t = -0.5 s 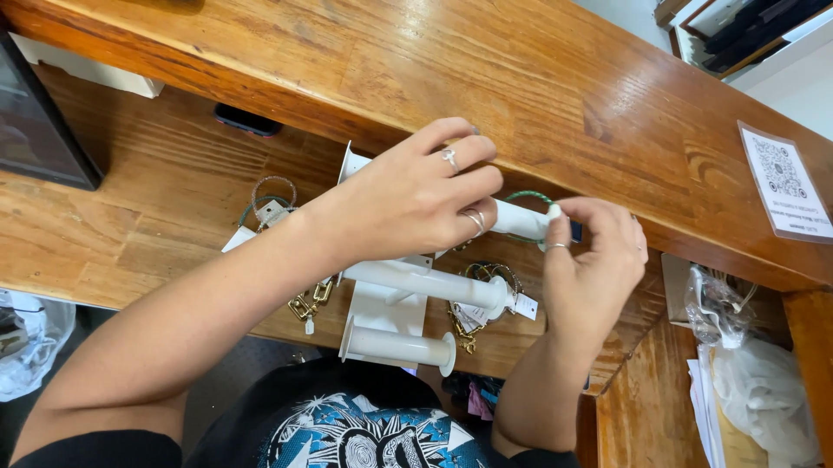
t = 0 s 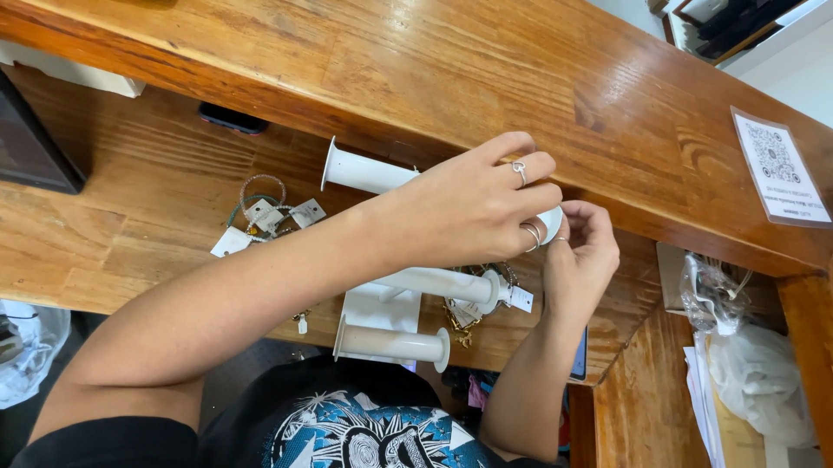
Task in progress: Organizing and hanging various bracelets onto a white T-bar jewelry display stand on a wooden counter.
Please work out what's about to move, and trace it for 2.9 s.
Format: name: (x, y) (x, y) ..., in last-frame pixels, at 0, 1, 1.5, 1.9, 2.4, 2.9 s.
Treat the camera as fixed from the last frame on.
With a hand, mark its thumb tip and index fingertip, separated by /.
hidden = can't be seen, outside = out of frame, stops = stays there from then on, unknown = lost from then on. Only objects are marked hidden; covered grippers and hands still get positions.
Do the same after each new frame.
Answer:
green beaded bracelet with tag: (510, 205) (499, 231) (525, 246) (490, 247) (479, 263) (468, 250)
silver-gray bracelet with white tag: (289, 225) (289, 225) (289, 225) (289, 225) (299, 229) (309, 223)
left hand: (536, 213)/(523, 227) (516, 185)/(522, 183) (368, 158)/(372, 160) (258, 168)/(265, 168) (326, 267)/(321, 251) (297, 221)/(304, 215)
right hand: (561, 218)/(559, 210) (525, 206)/(529, 209) (548, 223)/(546, 212) (514, 246)/(510, 244) (497, 260)/(497, 257) (500, 261)/(495, 257)

